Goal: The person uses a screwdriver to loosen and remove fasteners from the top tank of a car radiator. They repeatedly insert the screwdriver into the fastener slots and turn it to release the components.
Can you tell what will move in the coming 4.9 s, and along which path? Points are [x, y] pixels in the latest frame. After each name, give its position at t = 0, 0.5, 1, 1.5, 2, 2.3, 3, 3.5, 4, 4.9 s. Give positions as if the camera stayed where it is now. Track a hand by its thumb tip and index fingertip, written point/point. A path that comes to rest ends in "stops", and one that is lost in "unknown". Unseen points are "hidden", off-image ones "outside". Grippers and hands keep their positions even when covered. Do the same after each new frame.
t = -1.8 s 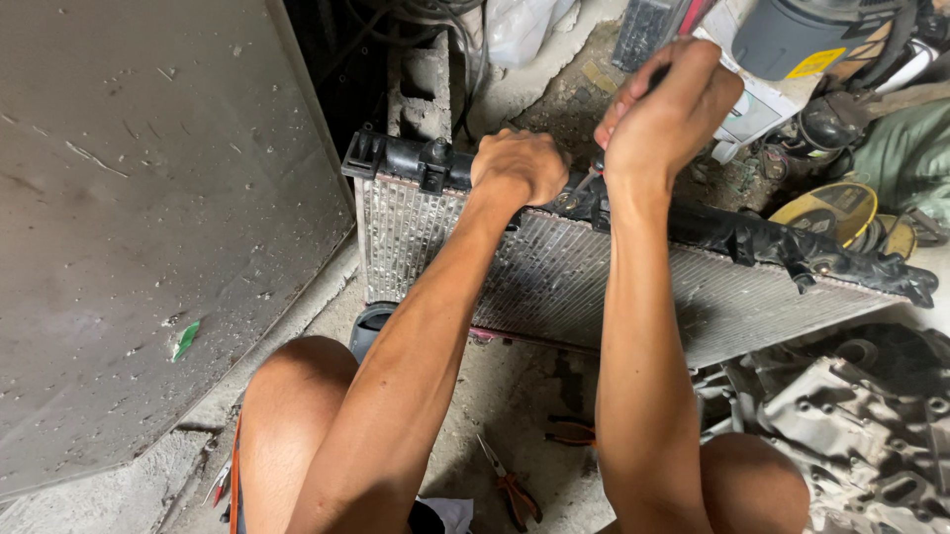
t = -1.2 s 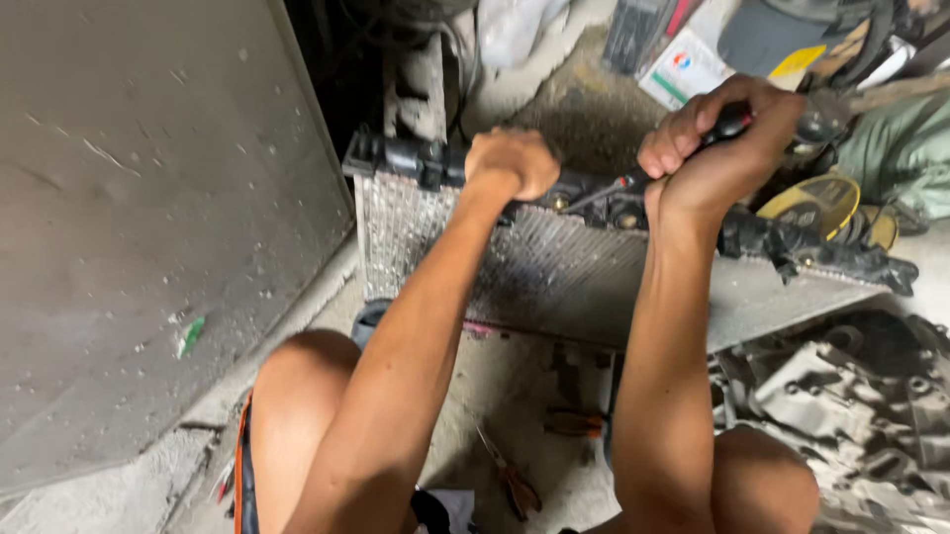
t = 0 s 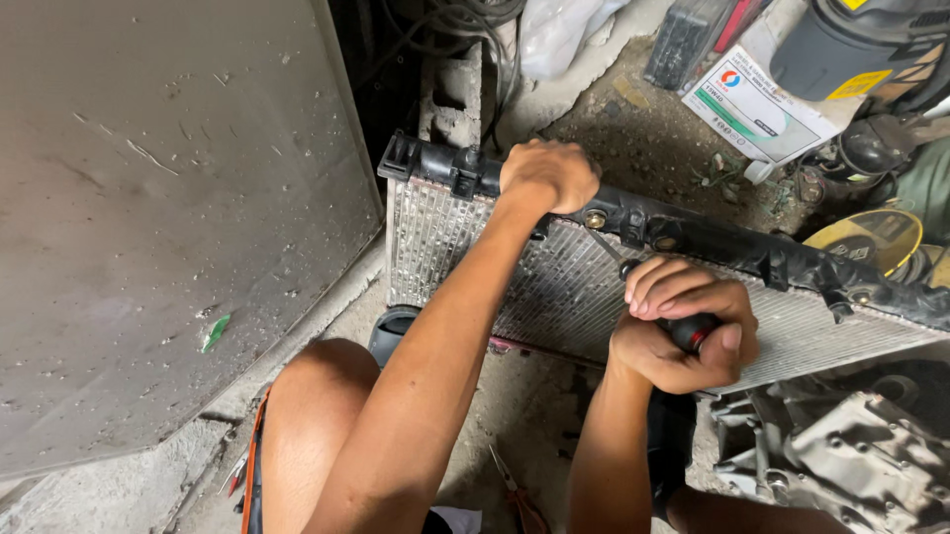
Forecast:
screwdriver with black and red handle: [635, 276] [608, 293] [577, 300] [600, 302] [615, 295] [624, 292] [660, 261] [658, 198] [652, 175] [799, 508]
right hand: [736, 332]/[677, 313] [667, 383]/[625, 354] [581, 377]/[554, 357] [629, 381]/[595, 367] [672, 361]/[630, 355] [691, 356]/[647, 350] [782, 261]/[704, 283] [810, 111]/[734, 151] [784, 57]/[730, 96] outside

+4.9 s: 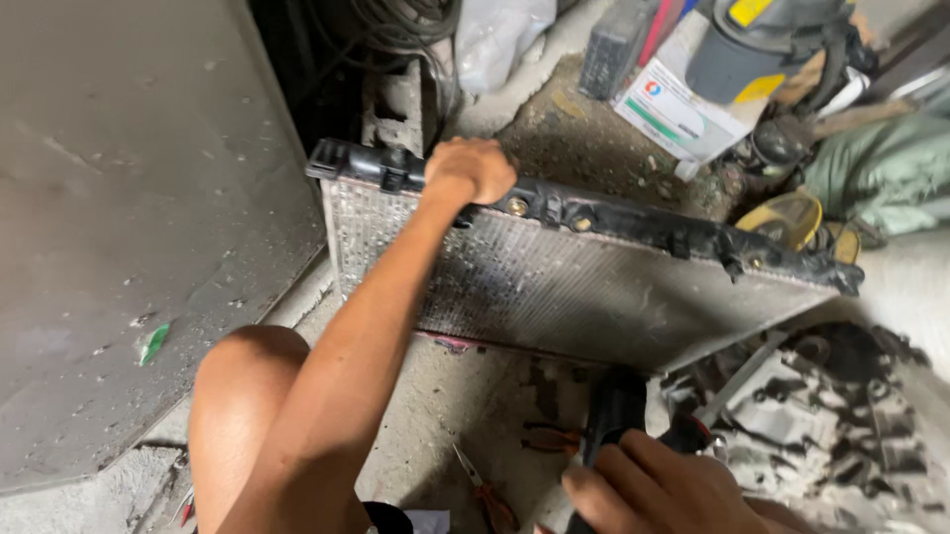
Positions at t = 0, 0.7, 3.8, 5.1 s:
screwdriver with black and red handle: [686, 430] [797, 518] hidden hidden
right hand: [575, 510]/[584, 473] outside/[653, 520] unknown

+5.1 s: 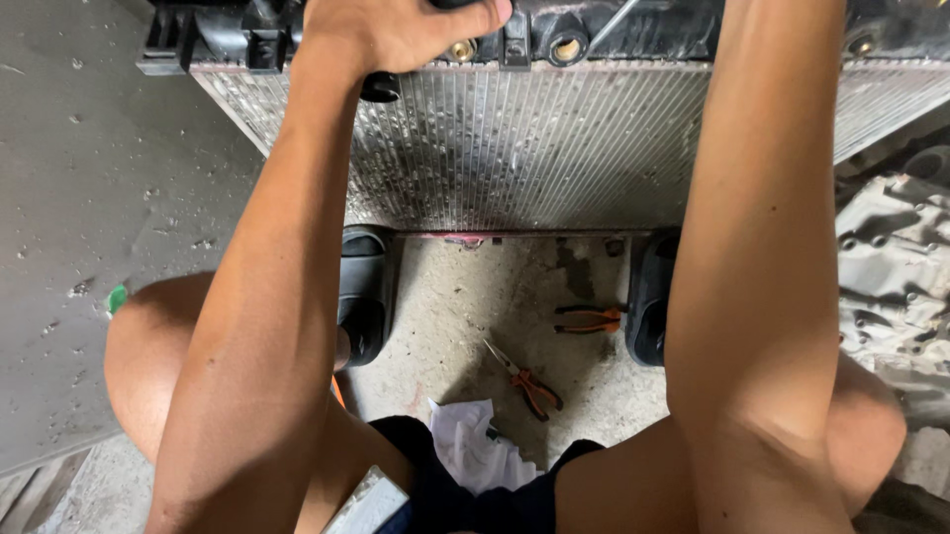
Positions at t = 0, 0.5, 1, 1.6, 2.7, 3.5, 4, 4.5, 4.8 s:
car radiator with black top tank: [542, 126] [547, 126] [549, 122] [528, 123] [542, 129] [546, 127] [544, 130] [550, 146] [541, 150]
screwdriver with black and red handle: hidden hidden outside outside [922, 33] [848, 26] outside [856, 36] [843, 31]
left hand: [507, 28]/[446, 10] [512, 25]/[453, 12] outside/[419, 18] outside outside [480, 76]/outside [464, 108]/[427, 52] [483, 107]/[449, 28] [481, 96]/[439, 7]

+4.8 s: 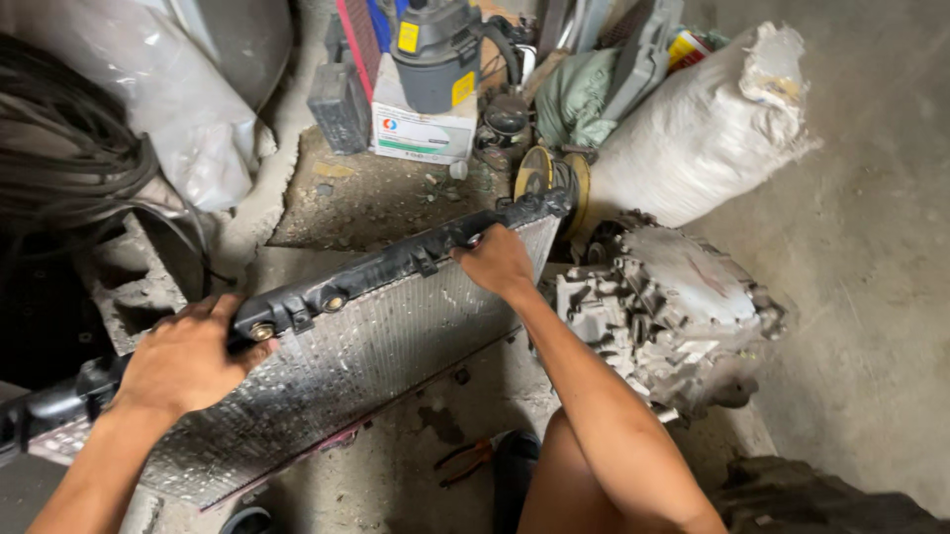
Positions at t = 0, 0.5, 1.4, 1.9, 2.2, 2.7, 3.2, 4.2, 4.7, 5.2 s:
car radiator with black top tank: [338, 359] [348, 337] [359, 345] [391, 332] [390, 332] [357, 342] [359, 340] [353, 340] [387, 317] [384, 316]
screwdriver with black and red handle: [473, 240] [492, 238] [516, 244] [524, 236] [520, 239] [513, 238] [509, 243] [295, 289] [273, 285] [261, 280]
left hand: [279, 345]/[236, 303] [159, 334]/[147, 312] [80, 315]/[91, 352] outside/[102, 328] outside [124, 320]/[131, 319] [151, 319]/[138, 330] [173, 345]/[140, 361] [171, 348]/[130, 349] [176, 353]/[132, 359]
right hand: [459, 252]/[480, 257] [472, 249]/[490, 256] [492, 257]/[501, 252] [491, 246]/[501, 248] [477, 245]/[485, 255] [488, 254]/[490, 248] [485, 254]/[495, 253] [300, 224]/[293, 261] [300, 226]/[278, 263] [276, 219]/[270, 257]

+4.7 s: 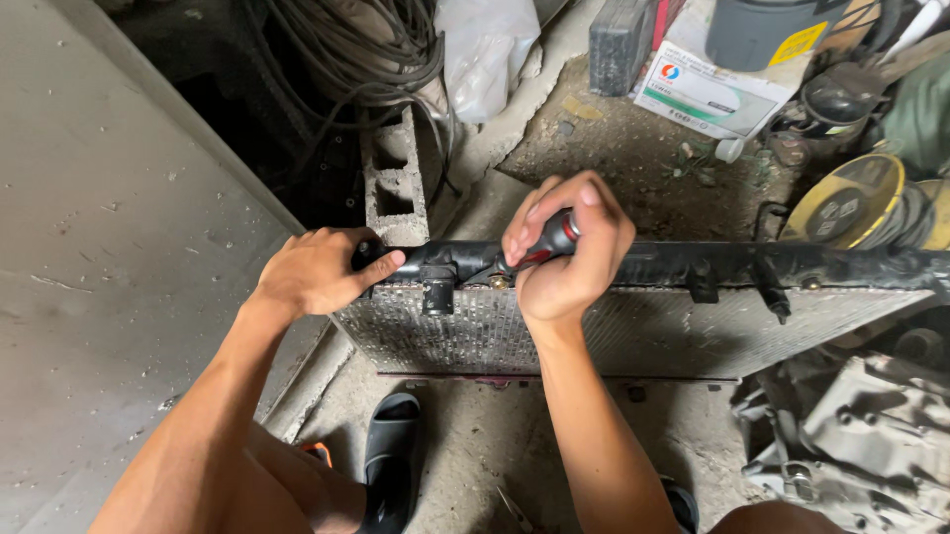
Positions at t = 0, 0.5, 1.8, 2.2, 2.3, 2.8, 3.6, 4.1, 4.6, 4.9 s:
car radiator with black top tank: [609, 311] [606, 310] [583, 318] [587, 321] [588, 317] [594, 319] [597, 317] stops
screwdriver with black and red handle: [531, 252] [519, 239] [495, 258] [496, 255] [492, 255] [497, 243] [495, 229] [492, 241] [479, 243] [483, 229]
left hand: [405, 257]/[374, 239] [407, 264]/[373, 249] [468, 253]/[406, 256] [469, 249]/[433, 254] [470, 244]/[438, 246] [472, 225]/[439, 240] [462, 236]/[441, 250] [463, 243]/[447, 263] [455, 247]/[450, 248] [454, 246]/[449, 245]
right hand: [594, 193]/[546, 227] [566, 172]/[538, 215] [540, 192]/[504, 238] [528, 196]/[497, 242] [523, 199]/[500, 249] [556, 174]/[515, 211] [559, 113]/[535, 164] [549, 124]/[527, 172] [531, 150]/[503, 210] [534, 106]/[514, 157]

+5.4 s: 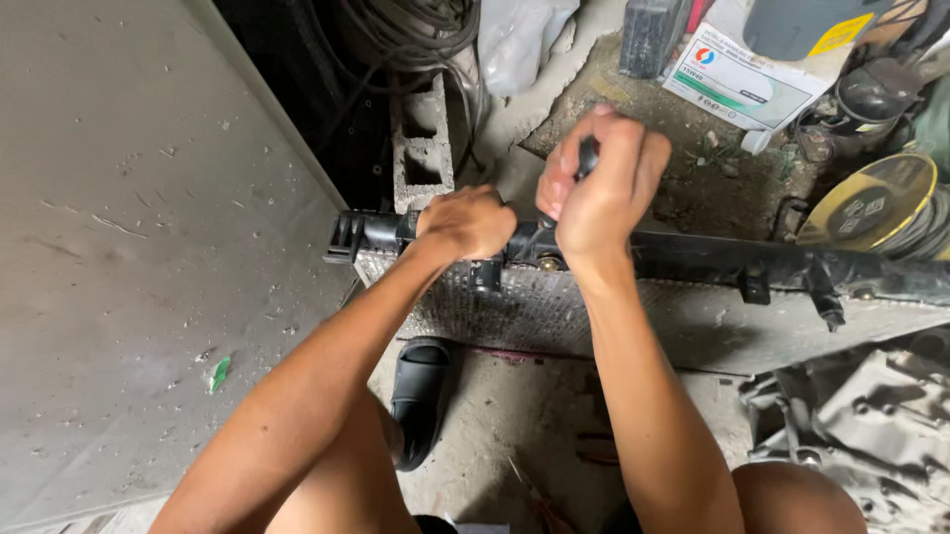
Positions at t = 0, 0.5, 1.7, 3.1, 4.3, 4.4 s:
car radiator with black top tank: [641, 301] [638, 305] [593, 307] [633, 303] [562, 310] [562, 310]
screwdriver with black and red handle: [551, 212] [535, 212] [564, 205] [539, 219] [580, 272] [579, 265]
right hand: [618, 107]/[583, 172] [582, 103]/[555, 168] [648, 80]/[605, 131] [607, 131]/[572, 183] [625, 237]/[582, 282] [614, 227]/[582, 281]

